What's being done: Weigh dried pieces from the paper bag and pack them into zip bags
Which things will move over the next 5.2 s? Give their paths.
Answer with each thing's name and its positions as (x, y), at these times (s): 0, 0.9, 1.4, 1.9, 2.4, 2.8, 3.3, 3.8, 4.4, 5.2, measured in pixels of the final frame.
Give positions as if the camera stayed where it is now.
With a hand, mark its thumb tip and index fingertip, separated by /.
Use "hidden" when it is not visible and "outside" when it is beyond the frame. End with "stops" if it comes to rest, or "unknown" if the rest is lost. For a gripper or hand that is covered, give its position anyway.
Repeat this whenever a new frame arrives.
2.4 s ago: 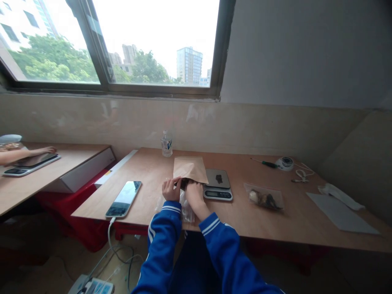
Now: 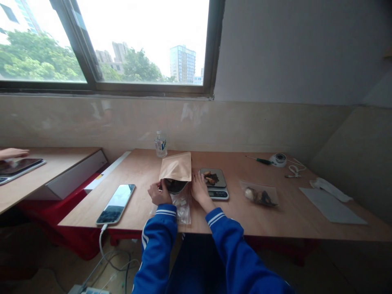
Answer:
tan dried piece: hidden hidden hidden hidden hidden hidden (185, 188) (199, 184) (207, 173) hidden
left hand: (162, 179)/(162, 183) (164, 179)/(164, 183) (164, 179)/(164, 182) (169, 179)/(168, 183) (171, 180)/(171, 183) (174, 180)/(173, 184) stops
right hand: (194, 184)/(193, 175) (196, 185)/(190, 183) (226, 178)/(221, 175) (181, 194)/(174, 187) (177, 183)/(176, 185) (179, 183)/(179, 185) (186, 188)/(183, 182) (204, 190)/(204, 183) (214, 177)/(214, 172) (230, 165)/(231, 164)

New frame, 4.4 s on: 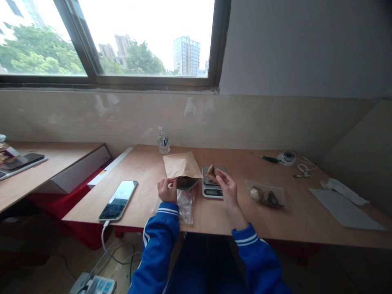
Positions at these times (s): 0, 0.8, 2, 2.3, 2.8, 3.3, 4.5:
clear zip bag: (185, 207) (185, 207) (185, 207) (185, 207) (185, 207) (185, 207) (191, 194)
small dark brown dried piece: hidden (234, 163) (230, 176) (231, 178) (233, 175) (239, 173) (241, 179)
tan dried piece: (211, 171) hidden (220, 169) stops
left hand: (175, 178)/(175, 180) (176, 177)/(176, 180) (177, 177)/(176, 180) (177, 177)/(176, 181) (174, 178)/(174, 180) (165, 182)/(165, 176) (187, 195)/(187, 205)
right hand: (217, 176)/(217, 170) (235, 163)/(236, 162) (233, 177)/(229, 175) (233, 181)/(229, 176) (235, 179)/(233, 175) (241, 179)/(239, 176) (217, 194)/(218, 201)

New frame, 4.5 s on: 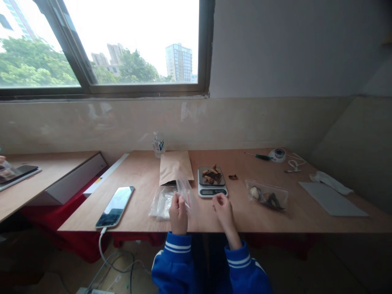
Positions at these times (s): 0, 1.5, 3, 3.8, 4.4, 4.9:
clear zip bag: (186, 194) (190, 194) (190, 195) (192, 197) stops
curled brown dried piece: hidden hidden (217, 181) (224, 179) (197, 186) (192, 195)
left hand: (182, 196)/(183, 205) (191, 195)/(192, 205) (188, 197)/(190, 207) (191, 198)/(193, 207) (191, 198)/(194, 206) (187, 197)/(191, 207)
right hand: (212, 193)/(214, 200) (216, 178)/(214, 176) (213, 181)/(213, 180) (218, 177)/(219, 177) (191, 188)/(193, 185) (205, 177)/(201, 171)

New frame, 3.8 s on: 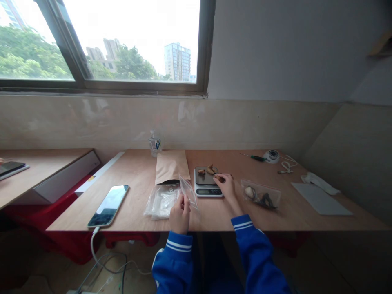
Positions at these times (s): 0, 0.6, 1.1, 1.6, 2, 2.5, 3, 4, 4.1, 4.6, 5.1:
clear zip bag: (189, 196) (190, 200) (189, 199) (188, 198) (188, 198) (188, 198) (188, 202) (192, 199) (196, 201) (203, 204) (204, 204)
curled brown dried piece: (220, 179) (194, 185) (189, 194) (188, 194) hidden hidden hidden hidden hidden hidden hidden
tan dried piece: (211, 170) (211, 170) (211, 170) (211, 170) (210, 170) (209, 171) (186, 191) hidden hidden hidden hidden
right hand: (215, 177)/(215, 176) (188, 187)/(190, 184) (201, 177)/(197, 171) (194, 173)/(194, 169) (201, 172)/(198, 170) (210, 174)/(208, 172) (189, 190)/(183, 189) (193, 206)/(195, 184) (196, 208)/(196, 191) (216, 197)/(214, 189) (223, 192)/(217, 188)

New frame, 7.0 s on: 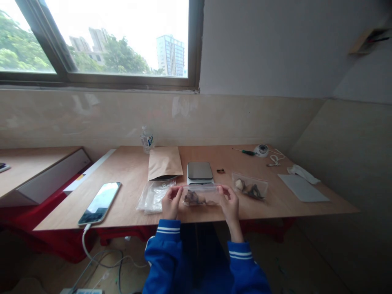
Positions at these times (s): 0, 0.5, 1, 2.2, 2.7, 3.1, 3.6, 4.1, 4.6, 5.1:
left hand: (183, 188)/(181, 189) (186, 191)/(186, 190) (184, 192)/(183, 192) (184, 192)/(183, 191) (184, 192)/(183, 192) (188, 193)/(186, 193) stops
right hand: (220, 188)/(218, 188) (217, 191)/(215, 189) (216, 191)/(215, 190) (212, 191)/(212, 190) (209, 193)/(208, 190) (209, 192)/(208, 190) (209, 192)/(208, 190) (209, 192)/(208, 191) (210, 192)/(208, 191) (205, 195)/(203, 192)

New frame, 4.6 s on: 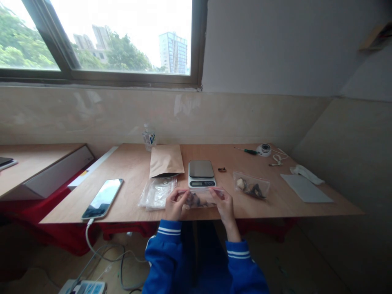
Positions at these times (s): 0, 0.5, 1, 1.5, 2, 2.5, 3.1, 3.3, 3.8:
clear zip bag: (199, 198) (199, 199) (199, 200) (199, 200) (199, 201) (197, 199) (199, 198) (223, 188) (252, 188)
left hand: (189, 192)/(188, 192) (190, 193)/(189, 192) (193, 194)/(191, 193) (192, 194)/(192, 192) (195, 195)/(194, 194) (196, 194)/(196, 193) (188, 189)/(191, 191) (179, 187)/(185, 189) (187, 188)/(192, 193)
right hand: (211, 190)/(209, 189) (206, 193)/(204, 190) (206, 192)/(204, 192) (206, 193)/(204, 193) (202, 194)/(201, 194) (199, 193)/(198, 193) (205, 189)/(202, 188) (233, 182)/(230, 183) (249, 188)/(260, 182)

